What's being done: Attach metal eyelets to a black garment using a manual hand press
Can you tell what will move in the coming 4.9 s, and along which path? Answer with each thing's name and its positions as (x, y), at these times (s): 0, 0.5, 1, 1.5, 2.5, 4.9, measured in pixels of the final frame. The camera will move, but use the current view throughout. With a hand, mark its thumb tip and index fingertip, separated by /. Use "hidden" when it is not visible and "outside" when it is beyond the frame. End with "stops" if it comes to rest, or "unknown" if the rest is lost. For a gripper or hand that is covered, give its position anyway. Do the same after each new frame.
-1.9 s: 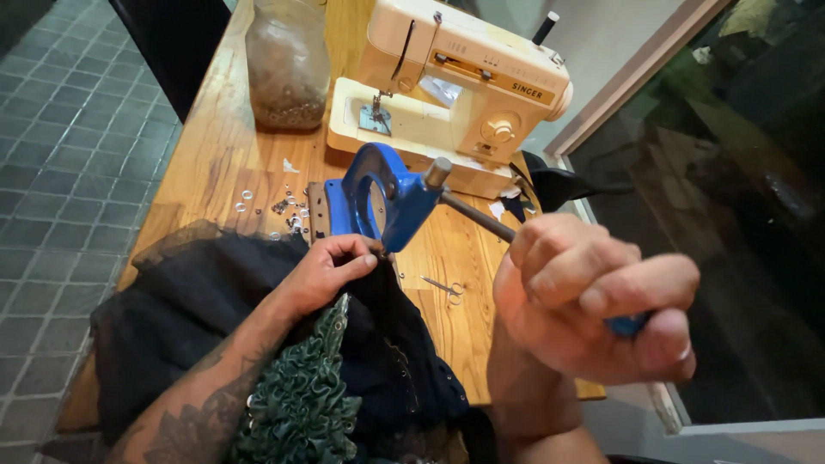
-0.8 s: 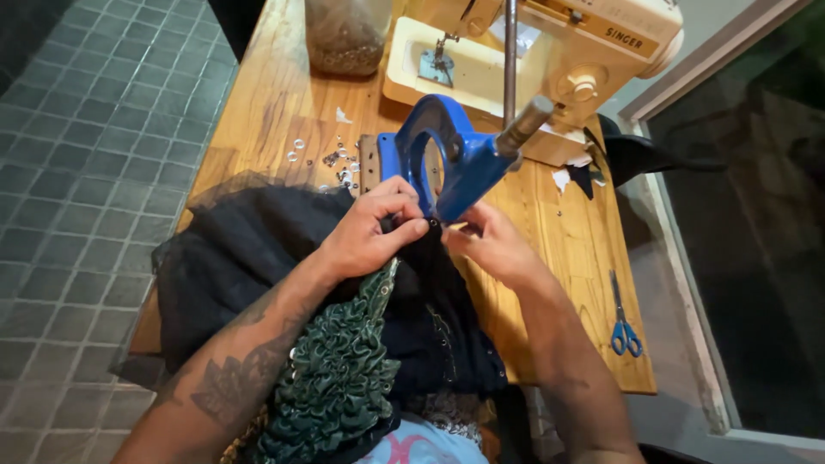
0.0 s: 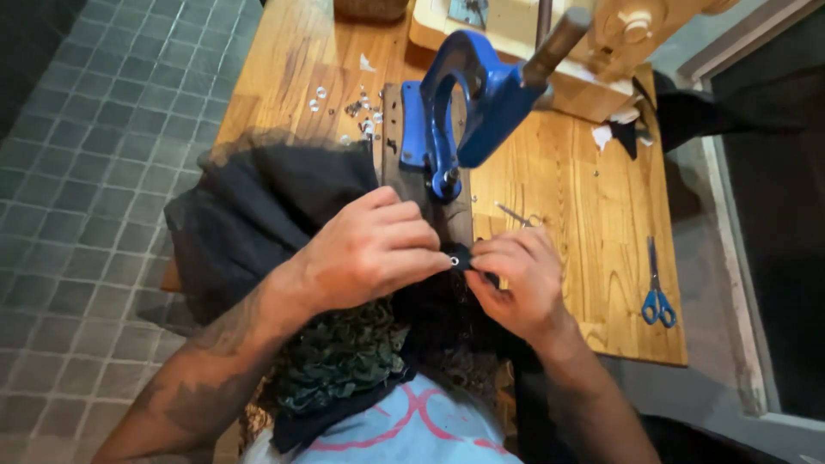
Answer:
black garment with eyelets, tulle and green ruffles: (342, 290) (354, 265) (366, 289) (379, 283) (376, 321) (291, 200)
left hand: (444, 269)/(441, 264) (394, 315)/(398, 310) (325, 290)/(335, 283) (281, 215)/(268, 209) (334, 256)/(275, 182) unknown
right hand: (462, 263)/(475, 260) (512, 283)/(506, 284) (558, 304)/(561, 306) (530, 330)/(526, 315) (524, 424)/(502, 421) (398, 164)/(395, 145)

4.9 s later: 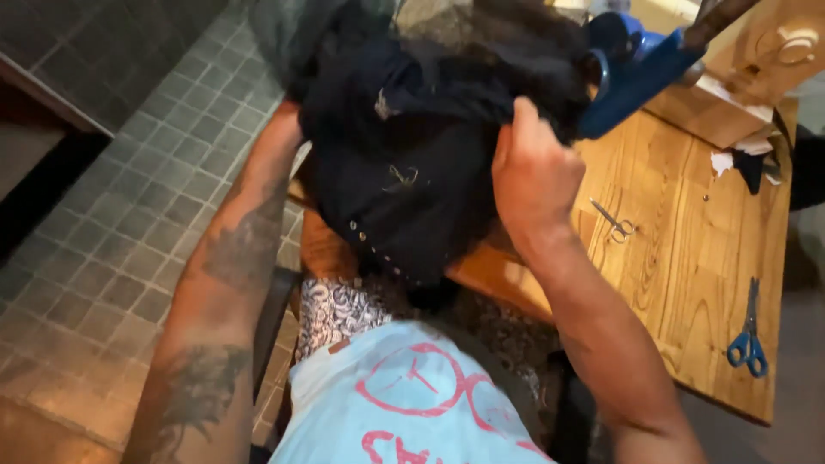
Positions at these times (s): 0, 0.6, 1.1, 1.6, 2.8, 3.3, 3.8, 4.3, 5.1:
black garment with eyelets, tulle and green ruffles: (412, 129) (418, 149) (455, 153) (450, 148) (452, 143) (447, 145) (440, 154) (436, 162) (435, 164)
right hand: (515, 117)/(519, 97) (502, 185)/(504, 183) (601, 140)/(613, 146) (586, 156)/(587, 156) (427, 264)/(452, 238) (509, 261)/(509, 260) (511, 255)/(511, 252) (518, 271)/(504, 274) (496, 289)/(489, 290)

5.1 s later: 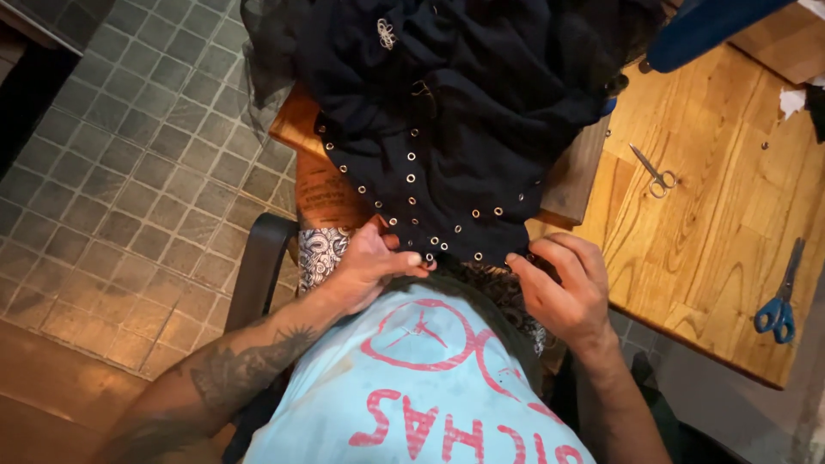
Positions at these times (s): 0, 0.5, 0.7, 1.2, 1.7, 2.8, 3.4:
left hand: (418, 258)/(403, 231) (423, 272)/(416, 253) (424, 275)/(417, 254) (419, 275)/(411, 251) (422, 284)/(417, 259) (418, 278)/(418, 263) (423, 271)/(402, 268)
right hand: (521, 258)/(511, 258) (442, 286)/(444, 277) (431, 277)/(432, 272) (427, 286)/(423, 277) (434, 293)/(439, 284) (465, 265)/(456, 265) (427, 277)/(437, 272)

